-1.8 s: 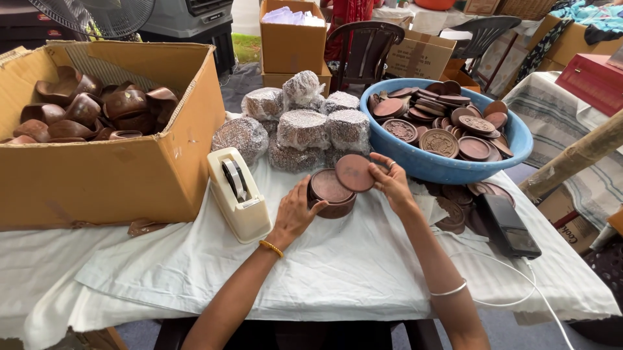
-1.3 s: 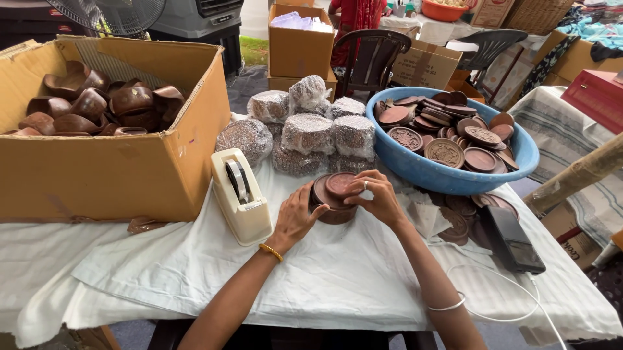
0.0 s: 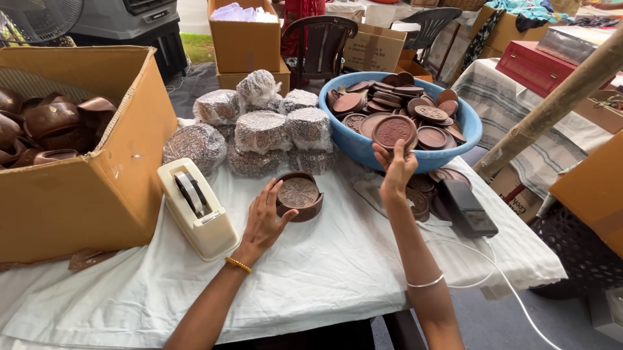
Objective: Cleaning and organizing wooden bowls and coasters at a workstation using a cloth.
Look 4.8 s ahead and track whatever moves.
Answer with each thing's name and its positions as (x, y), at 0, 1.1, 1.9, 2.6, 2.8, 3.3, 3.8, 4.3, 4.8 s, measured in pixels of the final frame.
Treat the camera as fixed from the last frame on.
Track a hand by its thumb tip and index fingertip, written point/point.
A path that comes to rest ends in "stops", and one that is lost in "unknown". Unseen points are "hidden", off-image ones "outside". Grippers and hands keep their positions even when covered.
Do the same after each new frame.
small reddish wooden coaster: (393, 132) (297, 192) stops
large plain rimmed wooden coaster: (398, 137) (364, 134) stops
light brown carved coaster: (400, 135) (400, 135) (400, 135) (396, 134) (391, 128) (354, 148) (293, 181) (297, 189) (299, 190)
left hand: (299, 213)/(279, 181) (298, 212)/(278, 180) (301, 217)/(270, 179) (301, 218)/(269, 180) (299, 217)/(268, 180) (300, 217)/(271, 182) (298, 213)/(272, 178) (297, 213)/(286, 191) (299, 217)/(288, 193)
right hand: (401, 139)/(392, 138) (342, 160)/(347, 155) (401, 136)/(416, 132) (392, 130)/(399, 128) (406, 129)/(416, 127) (374, 135)/(378, 134) (316, 180)/(318, 164) (315, 181)/(320, 181) (316, 189)/(317, 183)

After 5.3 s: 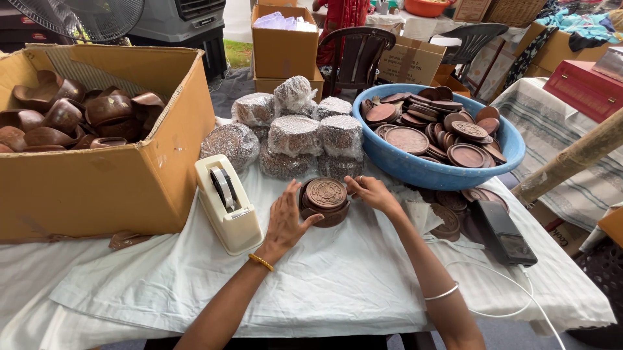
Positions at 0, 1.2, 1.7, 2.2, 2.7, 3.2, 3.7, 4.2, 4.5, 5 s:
round wooden coaster holder: (324, 211) (324, 211) (324, 211) (324, 211) (324, 211) (324, 211) (321, 209) (307, 201) (284, 193) (277, 195)
small reddish wooden coaster: (322, 193) (322, 193) (322, 193) (322, 193) (322, 195) (320, 188) (325, 183) (360, 172) (342, 192) (353, 186)
light brown carved coaster: (326, 192) (325, 191) (406, 128) (435, 136) stops
smooth brown wooden coaster: hidden hidden hidden hidden hidden hidden hidden hidden (339, 213) (331, 223)
dark red-brown wooden coaster: hidden hidden hidden hidden hidden hidden hidden hidden (338, 221) (331, 232)
left hand: (323, 219)/(297, 183) (323, 218)/(305, 182) (324, 220)/(294, 180) (323, 221)/(298, 189) (322, 220)/(295, 202) (320, 218)/(296, 197) (321, 218)/(301, 201) (324, 224)/(302, 217) (307, 211)/(291, 206) (314, 217)/(302, 197)
right hand: (345, 179)/(348, 190) (339, 184)/(344, 182) (420, 143)/(419, 139) (374, 157)/(374, 158) (331, 191)/(348, 202) (329, 186)/(342, 187) (334, 186)/(350, 165) (372, 166)/(375, 168) (350, 179)/(346, 186) (363, 177)/(369, 187)

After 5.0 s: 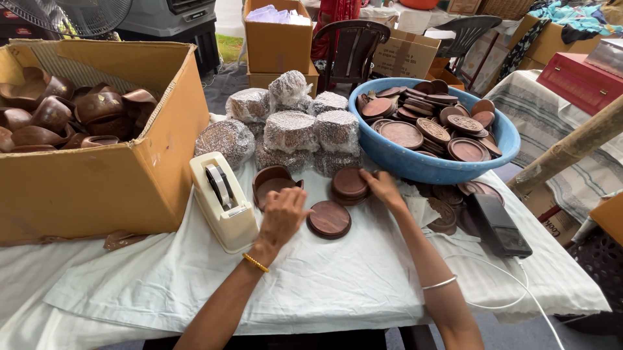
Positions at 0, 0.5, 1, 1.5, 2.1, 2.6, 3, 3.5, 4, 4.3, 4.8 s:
small reddish wooden coaster: (350, 181) (365, 190) stops
smooth brown wooden coaster: (329, 218) (335, 219) (358, 217) (367, 234) stops
dark red-brown wooden coaster: (329, 227) (331, 226) (327, 222) (335, 221) (318, 207) (316, 209) (313, 210) (310, 211) hidden hidden hidden
white wiping cloth: (417, 207) (417, 207) (417, 207) (420, 209) (409, 204) (330, 179) (311, 204) (305, 216) (301, 225) (305, 221) (307, 227)
left hand: (312, 212)/(300, 192) (332, 243)/(330, 201) (335, 245)/(322, 202) (335, 249)/(325, 206) (321, 222)/(304, 186) (315, 212)/(298, 187) (300, 212)/(295, 189) (304, 211)/(292, 182) (304, 218)/(299, 198) (305, 217)/(304, 210) (304, 221)/(305, 215)
right hand: (361, 171)/(367, 181) (334, 199)/(336, 185) (344, 220)/(343, 198) (373, 181)/(382, 169) (393, 178)/(393, 173) (342, 177)/(345, 173) (303, 218)/(300, 206) (309, 203)/(305, 182) (311, 211)/(305, 191) (313, 207)/(306, 194) (309, 215)/(299, 198)

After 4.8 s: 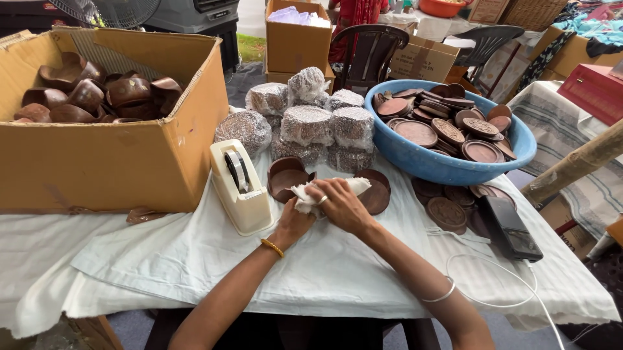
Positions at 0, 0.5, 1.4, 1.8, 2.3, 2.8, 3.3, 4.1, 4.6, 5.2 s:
dark red-brown wooden coaster: hidden (319, 193) (326, 186) (328, 182) (331, 178) (329, 184) (328, 190) (327, 193) (320, 197) (321, 194)
white wiping cloth: (321, 192) (335, 186) (340, 172) (335, 182) (347, 175) (327, 186) (343, 178) (344, 187) (330, 189) (331, 186)
left hand: (314, 209)/(315, 204) (323, 202)/(313, 183) (326, 196)/(318, 187) (327, 194)/(330, 184) (334, 185)/(329, 176) (326, 199)/(328, 191) (340, 199)/(328, 180) (337, 199)/(331, 184) (326, 201)/(327, 192) (324, 206)/(322, 193)
right hand: (319, 201)/(311, 183) (336, 186)/(343, 184) (350, 179)/(348, 165) (336, 188)/(328, 174) (348, 174)/(351, 172) (329, 193)/(322, 174) (350, 182)/(355, 176) (346, 185)/(348, 178) (331, 194)/(331, 181) (323, 204)/(311, 184)

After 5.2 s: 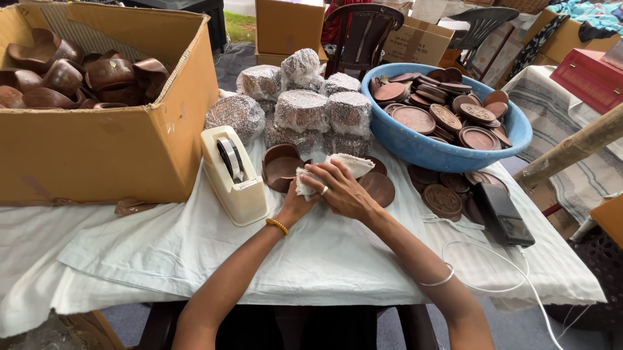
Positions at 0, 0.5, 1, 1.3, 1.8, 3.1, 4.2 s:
white wiping cloth: (326, 173) (329, 175) (334, 172) (338, 166) (336, 179) (324, 177) (331, 178)
left hand: (319, 193)/(316, 180) (321, 191)/(324, 174) (323, 189)/(323, 173) (328, 183)/(324, 170) (328, 183)/(325, 166) (322, 189)/(320, 180) (321, 187)/(321, 171)
right hand: (318, 191)/(305, 171) (334, 171)/(332, 159) (335, 172)/(337, 165) (339, 175)/(336, 157) (335, 174)/(337, 168) (324, 180)/(319, 163) (332, 176)/(335, 162)

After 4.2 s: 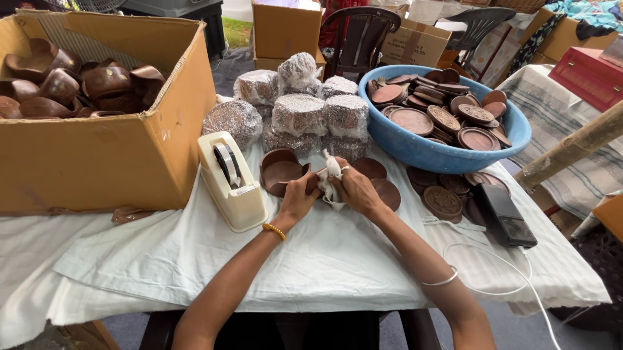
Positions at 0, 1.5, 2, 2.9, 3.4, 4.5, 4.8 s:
right hand: (330, 178)/(333, 164) (339, 177)/(340, 166) (327, 182)/(327, 162) (330, 179)/(331, 166) (327, 188)/(324, 167) (322, 189)/(317, 167) (330, 182)/(333, 168)

